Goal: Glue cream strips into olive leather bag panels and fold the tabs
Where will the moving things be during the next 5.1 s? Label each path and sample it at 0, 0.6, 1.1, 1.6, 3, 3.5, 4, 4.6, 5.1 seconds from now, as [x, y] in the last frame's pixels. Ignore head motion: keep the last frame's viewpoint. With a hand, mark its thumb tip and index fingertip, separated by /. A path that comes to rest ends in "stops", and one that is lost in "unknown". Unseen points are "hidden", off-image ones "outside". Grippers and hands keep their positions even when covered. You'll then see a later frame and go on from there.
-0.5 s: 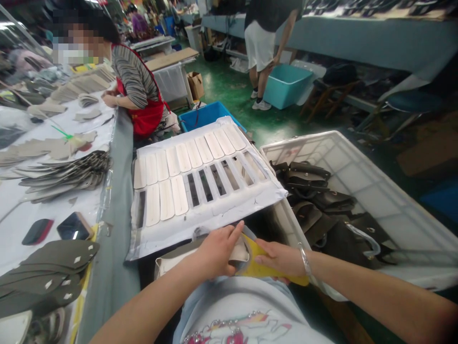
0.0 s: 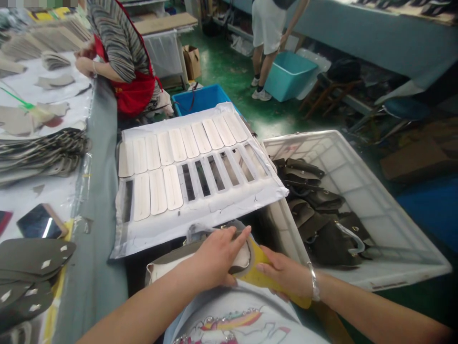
yellow plastic scraper: [266, 272] [249, 259] [295, 235] [269, 227] [175, 247] [154, 252] [152, 251] [166, 253] [164, 253]
olive leather bag: [197, 258] [193, 258] [198, 271] [196, 273] [186, 277] [178, 273] [182, 269] stops
left hand: [234, 285]/[248, 227] [235, 273]/[245, 223] [244, 275]/[236, 235] [247, 275]/[240, 236] [116, 285]/[150, 261] unknown
right hand: [256, 264]/[253, 262] [246, 257]/[246, 252] [274, 230]/[273, 225] [253, 229]/[248, 222] [150, 243]/[173, 239] [127, 268]/[150, 249] [126, 275]/[144, 255] [140, 260]/[162, 249] [137, 265]/[158, 251]

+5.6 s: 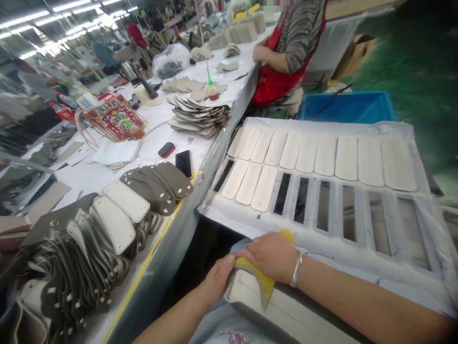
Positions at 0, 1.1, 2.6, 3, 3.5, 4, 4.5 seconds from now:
yellow plastic scraper: [266, 270] outside [216, 338] outside [217, 335] [231, 329] [230, 334]
olive leather bag: [283, 313] [274, 318] [286, 340] [289, 337] [291, 337] [306, 326] [310, 332]
left hand: [233, 256]/[248, 254] [243, 266]/[253, 261] [212, 257]/[240, 261] [211, 256]/[240, 261] [218, 260]/[241, 262] [232, 255]/[247, 257] [254, 275]/[255, 261]
right hand: [241, 252]/[254, 257] [326, 314]/[321, 326] [214, 323]/[213, 334] [212, 343]/outside [217, 324]/[214, 330] [233, 318]/[225, 333] [227, 312]/[226, 333]

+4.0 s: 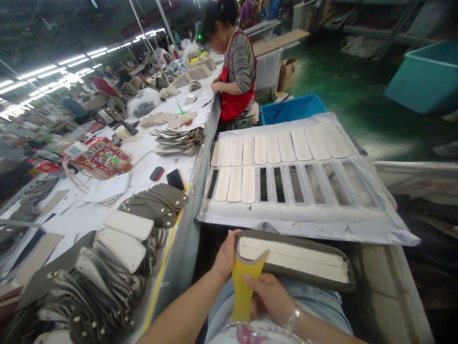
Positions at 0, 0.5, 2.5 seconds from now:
yellow plastic scraper: [244, 284] [245, 290] [344, 179]
olive leather bag: [293, 260] [298, 264] [274, 260]
left hand: [231, 231]/[244, 232] [251, 240]/[251, 233] [233, 249]/[234, 235]
right hand: [243, 272]/[242, 292] [239, 275]/[242, 291] [320, 193]/[323, 185]

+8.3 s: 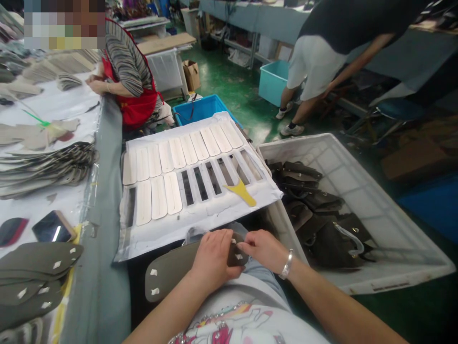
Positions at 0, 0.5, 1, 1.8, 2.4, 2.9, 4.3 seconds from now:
olive leather bag: [199, 247] [196, 243] [183, 291] [179, 278] [181, 277] [183, 273] [193, 276]
studded olive and cream base panel: [195, 268] [196, 261] [181, 273] [179, 270] [181, 269] [183, 266] [191, 261]
left hand: [238, 268]/[235, 234] [240, 267]/[236, 233] [183, 286]/[173, 260] [135, 282]/[134, 290] [136, 281]/[133, 290] [138, 280]/[140, 273] [181, 289]/[176, 251]
right hand: [240, 244]/[250, 254] [239, 242]/[248, 244] unknown

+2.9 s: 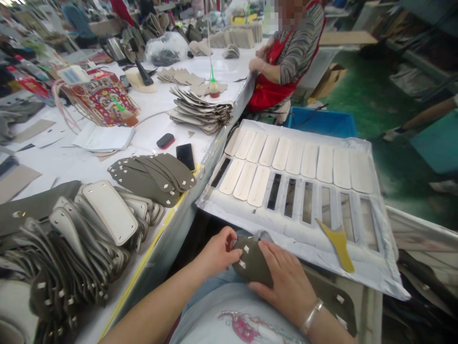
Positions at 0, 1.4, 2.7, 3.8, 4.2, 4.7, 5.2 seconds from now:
olive leather bag: [292, 291] [292, 299] [291, 294] [290, 298] [294, 307] [288, 303] [291, 311]
studded olive and cream base panel: [293, 284] [294, 283] [293, 281] [293, 282] [297, 288] [290, 287] [297, 292]
left hand: [241, 253]/[239, 246] [270, 296]/[283, 259] [288, 308]/[288, 266] [261, 270]/[254, 242] [250, 252]/[254, 245] [255, 258]/[256, 245] [264, 266]/[263, 252]
right hand: [255, 283]/[258, 246] [313, 320]/[309, 279] [291, 280]/[297, 271] [261, 251]/[268, 256] [253, 282]/[260, 254] [271, 270]/[275, 253] [318, 291]/[315, 275]

